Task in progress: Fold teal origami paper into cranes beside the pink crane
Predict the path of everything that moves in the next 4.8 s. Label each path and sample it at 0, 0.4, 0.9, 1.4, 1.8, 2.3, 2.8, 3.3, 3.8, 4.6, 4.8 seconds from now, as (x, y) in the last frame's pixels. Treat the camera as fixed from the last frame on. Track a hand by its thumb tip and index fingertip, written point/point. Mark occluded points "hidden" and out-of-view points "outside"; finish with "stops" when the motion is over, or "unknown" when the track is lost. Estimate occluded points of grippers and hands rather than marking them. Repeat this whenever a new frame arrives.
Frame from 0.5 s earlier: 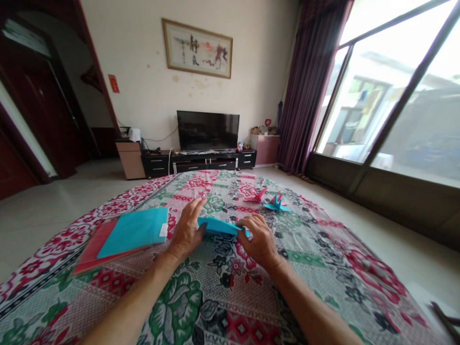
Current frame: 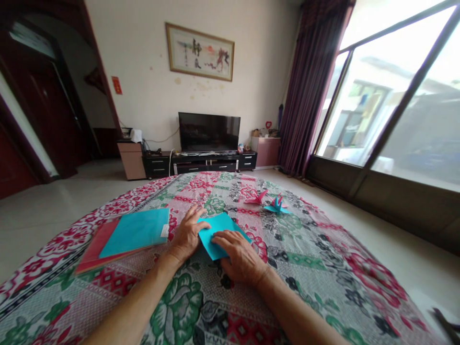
teal origami paper sheet: (221, 230) (225, 226) (226, 225) (232, 226) (232, 226) (231, 226) (229, 224) (231, 229) (232, 228) (224, 213) (225, 212)
left hand: (203, 228)/(209, 229) (211, 238)/(219, 235) (215, 223)/(216, 209) (229, 231)/(231, 225) (230, 236)/(233, 230) (231, 237)/(233, 230) (230, 238)/(232, 229) (230, 237)/(233, 229) (228, 230)/(228, 216) (213, 210)/(211, 210) (212, 209)/(209, 208)
right hand: (224, 259)/(210, 244) (229, 243)/(222, 237) (240, 230)/(238, 220) (242, 232)/(237, 224) (243, 232)/(238, 228) (242, 232)/(237, 231) (236, 222)/(237, 221) (234, 220)/(233, 215) (232, 215)/(228, 214) (234, 206)/(231, 203) (234, 206)/(232, 203)

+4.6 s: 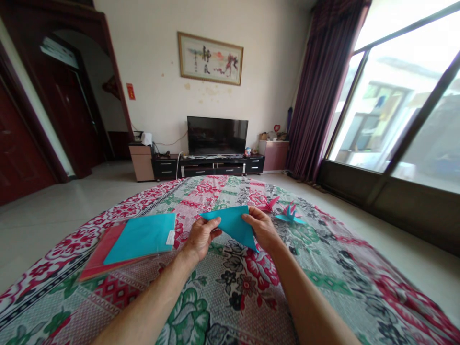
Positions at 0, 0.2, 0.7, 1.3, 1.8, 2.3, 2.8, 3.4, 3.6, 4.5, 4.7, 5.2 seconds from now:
teal origami paper sheet: (234, 222) (234, 221) (234, 222) (235, 219) (235, 223) (229, 239) (228, 238) (225, 239) (218, 231) (215, 221) stops
left hand: (221, 218)/(219, 217) (220, 217)/(217, 216) (213, 213)/(210, 215) (212, 214)/(210, 214) (212, 209)/(207, 197) (223, 218)/(223, 219) (224, 217)/(223, 220) (223, 217)/(223, 221) (218, 213)/(217, 217) (210, 206)/(207, 207) (209, 206)/(206, 207) (207, 205)/(204, 206)
right hand: (244, 215)/(241, 211) (244, 215)/(242, 211) (246, 215)/(243, 211) (248, 211)/(246, 210) (242, 212)/(241, 210) (228, 221)/(226, 220) (228, 221)/(227, 220) (228, 224)/(226, 223) (231, 231)/(232, 234) (239, 216)/(238, 219) stops

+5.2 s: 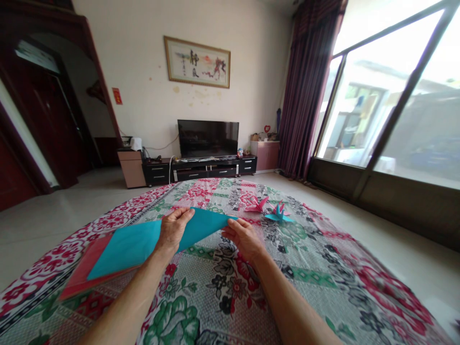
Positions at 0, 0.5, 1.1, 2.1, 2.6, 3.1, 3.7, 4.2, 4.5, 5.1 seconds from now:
teal origami paper sheet: (203, 224) (202, 224) (202, 225) (208, 236) (220, 225) (225, 212) (226, 212) (226, 213) (226, 214) (232, 234)
left hand: (195, 210)/(193, 211) (195, 210)/(192, 210) (196, 210)/(195, 211) (210, 216)/(212, 214) (214, 225)/(214, 216) (206, 210)/(201, 203) (202, 208)/(201, 210) (200, 207)/(200, 210) (199, 208)/(199, 212) (200, 228)/(202, 237)
right hand: (230, 221)/(226, 219) (232, 218)/(227, 219) (236, 218)/(231, 217) (216, 218)/(205, 211) (228, 210)/(222, 207) (238, 202)/(236, 197) (241, 202)/(239, 198) (240, 202)/(239, 199) (240, 203)/(239, 199) (241, 220)/(237, 218)

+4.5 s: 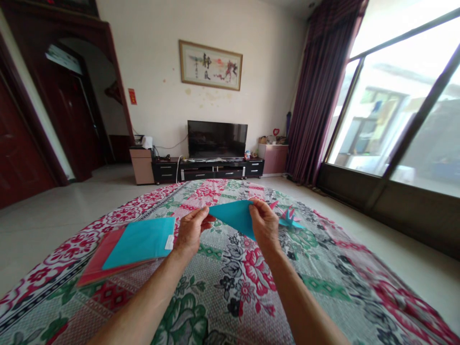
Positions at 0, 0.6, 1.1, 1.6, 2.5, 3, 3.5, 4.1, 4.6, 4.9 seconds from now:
teal origami paper sheet: (236, 216) (240, 236) (237, 242) (241, 243) (237, 241) (238, 241) (242, 244) (243, 243) (237, 243) (238, 242)
left hand: (210, 208)/(210, 212) (209, 228)/(210, 237) (206, 239)/(204, 248) (241, 249)/(241, 235) (250, 272)/(247, 246) (250, 273)/(246, 247) (250, 273)/(246, 247) (250, 273)/(246, 247) (248, 275)/(249, 245) (247, 277)/(247, 245)
right hand: (251, 206)/(249, 202) (250, 223)/(246, 221) (249, 230)/(243, 225) (249, 230)/(242, 227) (249, 231)/(242, 227) (249, 231)/(243, 227) (251, 232)/(247, 230) (251, 233)/(246, 233) (240, 242)/(232, 241) (239, 243)/(232, 242)

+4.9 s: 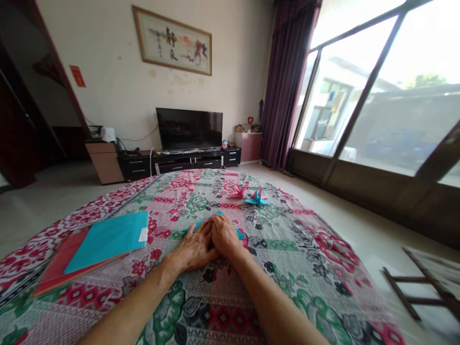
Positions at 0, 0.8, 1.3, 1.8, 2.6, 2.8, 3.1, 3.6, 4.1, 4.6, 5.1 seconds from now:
teal origami paper sheet: (212, 223) (220, 225) (217, 223) (209, 225) (212, 227) (207, 220) (198, 206) (199, 212) (193, 218) stops
right hand: (213, 224)/(207, 224) (229, 228)/(226, 227) (221, 230)/(223, 226) (222, 230)/(223, 225) (224, 224)/(225, 211) (220, 219)/(220, 212) (226, 207)/(223, 207) (218, 213)/(217, 213) (218, 212)/(218, 214) (218, 212)/(219, 216) (222, 209)/(221, 213)

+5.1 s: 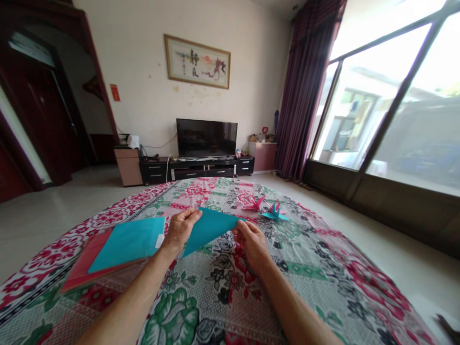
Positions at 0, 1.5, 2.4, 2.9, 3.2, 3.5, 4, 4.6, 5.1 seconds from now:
teal origami paper sheet: (210, 227) (210, 233) (214, 238) (213, 239) (216, 238) (217, 239) (214, 238) (215, 234) (210, 237)
left hand: (202, 212)/(201, 211) (204, 215)/(203, 222) (208, 224)/(206, 229) (207, 224)/(206, 228) (208, 225)/(206, 229) (208, 224)/(206, 229) (207, 224)/(206, 229) (218, 238)/(212, 229) (202, 248)/(197, 232)
right hand: (239, 222)/(237, 226) (242, 226)/(238, 229) (226, 239)/(220, 240) (222, 238)/(222, 241) (231, 238)/(231, 239) (247, 235)/(244, 236) (226, 238)/(220, 238) stops

